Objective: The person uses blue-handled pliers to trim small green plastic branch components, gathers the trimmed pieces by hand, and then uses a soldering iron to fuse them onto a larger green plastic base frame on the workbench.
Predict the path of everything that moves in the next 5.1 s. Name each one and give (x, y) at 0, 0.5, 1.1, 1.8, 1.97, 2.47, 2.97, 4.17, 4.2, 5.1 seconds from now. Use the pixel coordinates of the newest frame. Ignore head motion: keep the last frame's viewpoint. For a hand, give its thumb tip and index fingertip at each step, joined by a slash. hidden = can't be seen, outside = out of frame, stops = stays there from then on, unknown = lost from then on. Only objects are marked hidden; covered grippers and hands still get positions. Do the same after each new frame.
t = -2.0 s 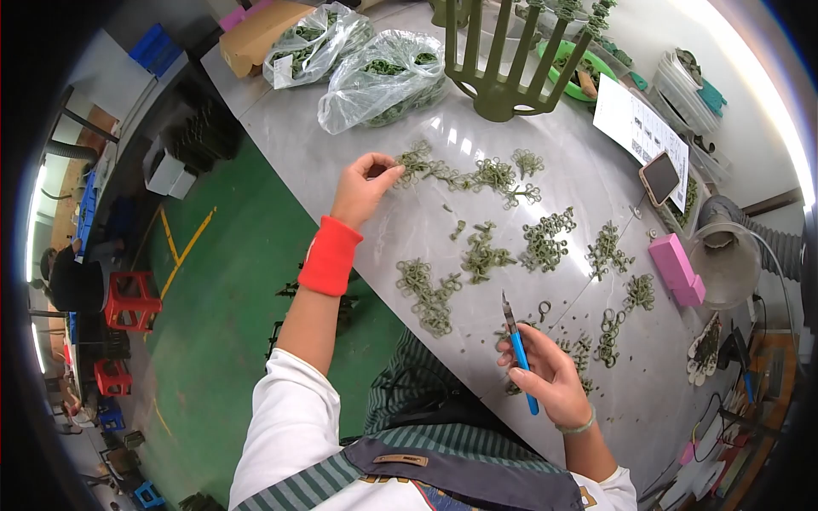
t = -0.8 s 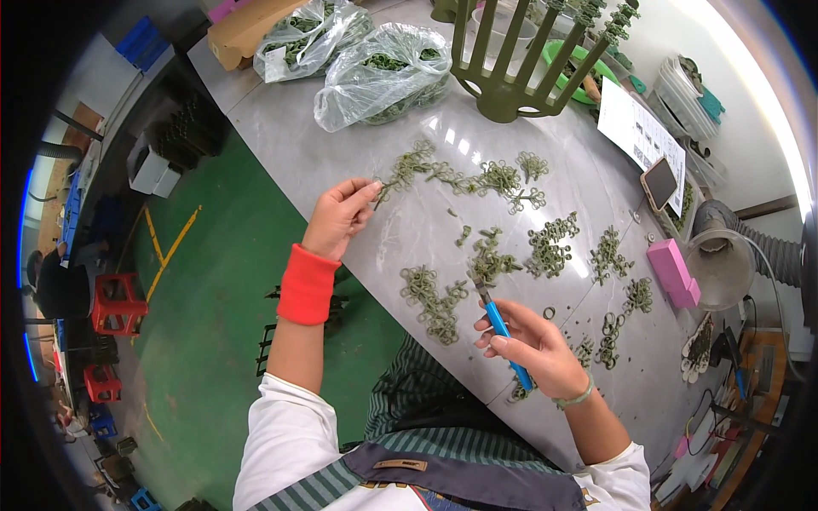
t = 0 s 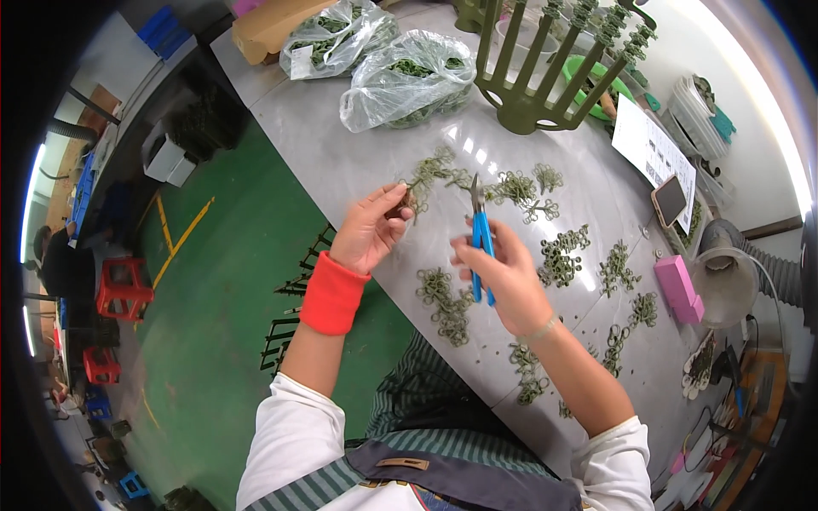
blue-handled pliers: (482, 236) (460, 220) (458, 221) (463, 226) (461, 227) (459, 227) (462, 269) (471, 285) (474, 285) (492, 287)
green plastic ring sprig: (415, 197) (426, 207) (430, 214) (433, 216) (431, 217) (424, 213) (408, 219) (406, 212) (402, 211) hidden
left hand: (396, 188)/(404, 190) (404, 198)/(410, 195) (410, 204)/(416, 202) (413, 206)/(419, 202) (413, 207)/(421, 208) (402, 207)/(412, 206) (386, 214)/(391, 212) (398, 217)/(398, 215) (394, 213)/(393, 211) (426, 240)/(421, 224)
right hand: (461, 255)/(459, 233) (440, 222)/(445, 209) (437, 226)/(441, 216) (438, 236)/(446, 213) (436, 238)/(444, 211) (439, 242)/(446, 217) (456, 276)/(444, 254) (462, 294)/(454, 275) (465, 290)/(457, 274) (491, 277)/(473, 276)

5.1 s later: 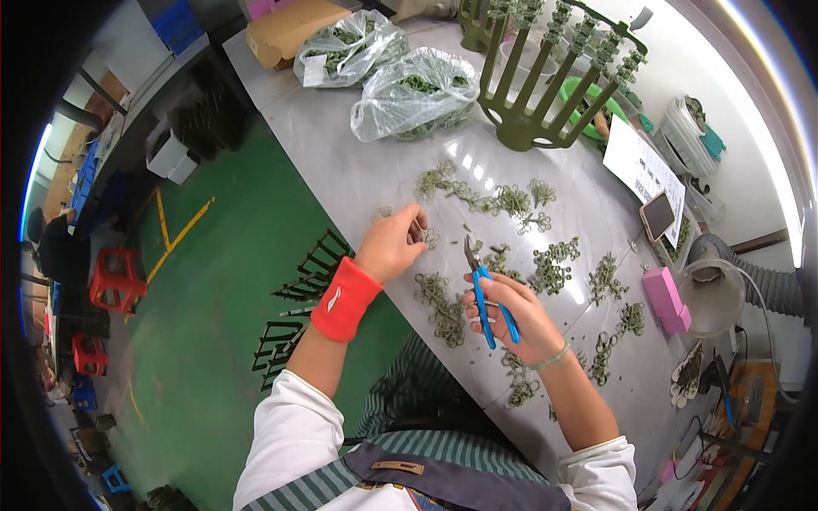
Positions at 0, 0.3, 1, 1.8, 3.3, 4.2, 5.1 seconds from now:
green plastic ring sprig: hidden hidden hidden hidden (457, 209) (464, 239) (458, 234)
left hand: (424, 246)/(421, 231) (428, 229)/(428, 222) (433, 232)/(430, 228) (421, 208)/(418, 193) (441, 225)/(448, 201) (457, 252)/(469, 232) (449, 239)/(445, 234)
right hand: (485, 279)/(468, 280) (482, 286)/(463, 280) (461, 308)/(458, 275) (470, 291)/(464, 276) (475, 304)/(473, 276) (473, 311)/(482, 276) (471, 314)/(477, 275)

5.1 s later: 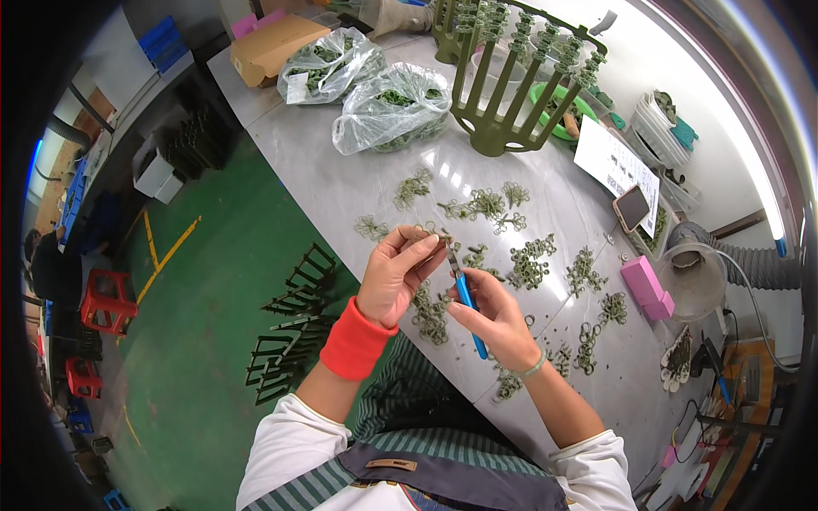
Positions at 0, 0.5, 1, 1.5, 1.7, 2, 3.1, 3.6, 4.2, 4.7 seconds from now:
blue-handled pliers: (465, 298) (459, 294) (477, 290) (485, 297) (486, 295) (480, 292) (464, 288) (477, 288) stops
green plastic ring piece: hidden hidden hidden (443, 210) (443, 214) (445, 217) (424, 232) hidden hidden hidden
green plastic ring piece: hidden hidden hidden hidden hidden hidden hidden hidden (432, 180) (449, 215)
left hand: (428, 241)/(424, 236) (419, 239)/(416, 234) (435, 214)/(440, 197) (433, 216)/(443, 204) (443, 225)/(445, 209) (440, 221)/(440, 216) (423, 235)/(422, 232) (421, 178)/(410, 167) (425, 178)/(427, 175) (439, 216)/(439, 212)
right hand: (453, 309)/(457, 274) (449, 300)/(447, 278) (468, 294)/(464, 278) (477, 297)/(471, 282) (477, 296)/(471, 280) (473, 295)/(468, 274) (455, 298)/(450, 276) (468, 294)/(465, 275) stops

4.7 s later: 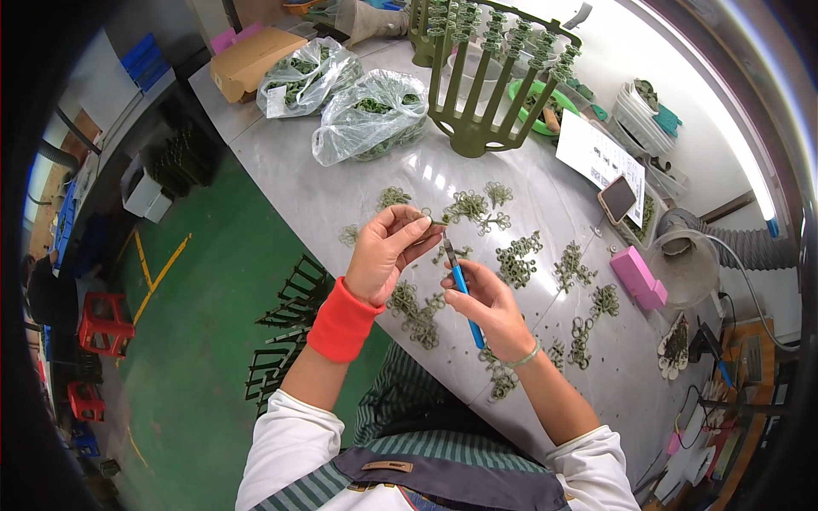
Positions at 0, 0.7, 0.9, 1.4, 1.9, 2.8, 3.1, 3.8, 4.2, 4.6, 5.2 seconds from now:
green plastic ring piece: (431, 220) (415, 236) hidden hidden hidden hidden hidden hidden hidden hidden hidden
green plastic ring piece: hidden hidden hidden hidden (398, 199) (422, 227) (406, 235) hidden hidden hidden hidden
green plastic ring piece: hidden hidden hidden hidden hidden hidden hidden hidden (399, 195) (398, 192) (427, 227)
left hand: (421, 222)/(420, 217) (407, 237)/(405, 233) (395, 238)/(389, 223) (401, 204)/(388, 188) (399, 206)/(392, 196) (414, 229)/(411, 227) (406, 241)/(401, 232) (400, 207)/(389, 187) (400, 206)/(394, 191) (400, 190)/(396, 185) (415, 226)/(414, 221)
right hand: (450, 295)/(450, 265) (442, 302)/(437, 282) (444, 298)/(442, 282) (454, 297)/(450, 281) (450, 297)/(444, 282) (442, 299)/(439, 271) (443, 298)/(439, 277) (452, 299)/(447, 279) (451, 298)/(448, 280) (447, 300)/(442, 281) (448, 299)/(447, 274)

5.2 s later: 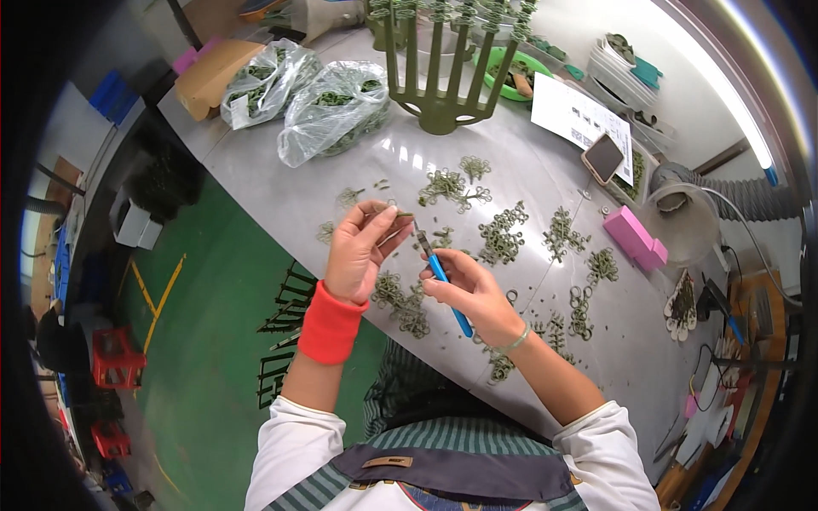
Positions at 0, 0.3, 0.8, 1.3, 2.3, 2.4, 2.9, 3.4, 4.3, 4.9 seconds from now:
blue-handled pliers: (442, 277) (443, 278) (434, 280) (451, 273) (466, 273) (466, 274) (462, 276) (456, 278) (454, 284) (448, 282)
green plastic ring piece: hidden hidden hidden (354, 190) hidden hidden (349, 200) (355, 199) (371, 197) (409, 219)
left hand: (387, 214)/(386, 209) (394, 215)/(391, 212) (382, 223)/(380, 217) (357, 196)/(347, 184) (354, 204)/(343, 198) (356, 204)/(347, 199) (351, 206)/(340, 199) (356, 206)/(354, 191) (368, 197)/(368, 189) (403, 222)/(403, 209)
right hand: (430, 285)/(429, 258) (430, 285)/(430, 257) (424, 289)/(421, 267) (441, 280)/(436, 259) (455, 277)/(449, 259) (454, 278)/(447, 259) (452, 280)/(445, 263) (445, 284)/(439, 265) (443, 291)/(438, 267) (434, 296)/(434, 263)

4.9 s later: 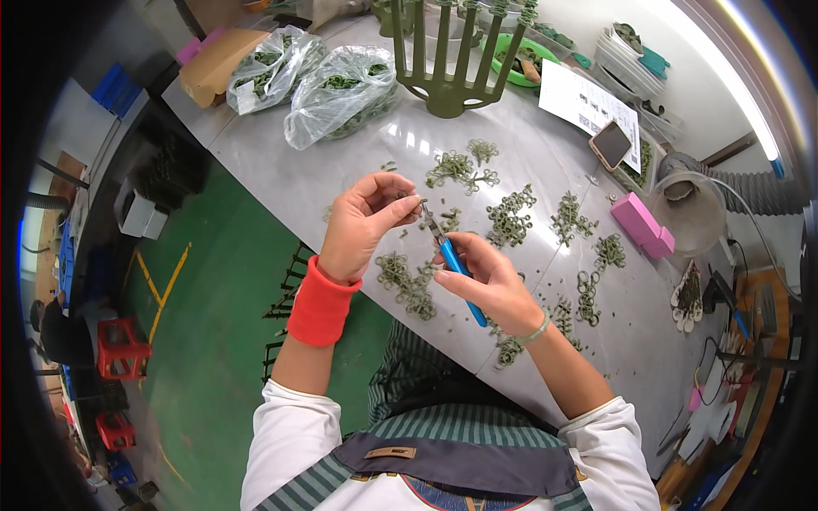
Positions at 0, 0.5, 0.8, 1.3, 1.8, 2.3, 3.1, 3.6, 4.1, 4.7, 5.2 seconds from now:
blue-handled pliers: (454, 263) (455, 267) (456, 269) (453, 268) (472, 272) (480, 269) (477, 248) (466, 262) (482, 259) (484, 257) (485, 247)
green plastic ring piece: (415, 199) (414, 204) (410, 208) (362, 194) hidden hidden hidden hidden hidden hidden hidden
green plastic ring piece: hidden hidden hidden hidden hidden (440, 156) (451, 179) (373, 184) hidden hidden hidden
green plastic ring piece: hidden hidden hidden hidden hidden hidden hidden hidden hidden (445, 169) (459, 184)
left hand: (410, 202)/(409, 189) (409, 207)/(410, 195) (409, 214)/(411, 198) (369, 198)/(369, 186) (447, 163)/(438, 150) (439, 156)/(436, 153) (434, 177)/(436, 173) (379, 192)/(371, 179) (451, 176)/(439, 156) (449, 173)/(441, 165) (445, 185)/(443, 179)
right hand: (440, 276)/(441, 244) (443, 277)/(439, 248) (446, 277)/(439, 251) (444, 276)/(440, 259) (462, 277)/(454, 257) (469, 272)/(463, 255) (465, 256)/(464, 227) (453, 267)/(449, 248) (472, 263)/(466, 244) (475, 260)/(467, 244) (477, 251)/(471, 229)

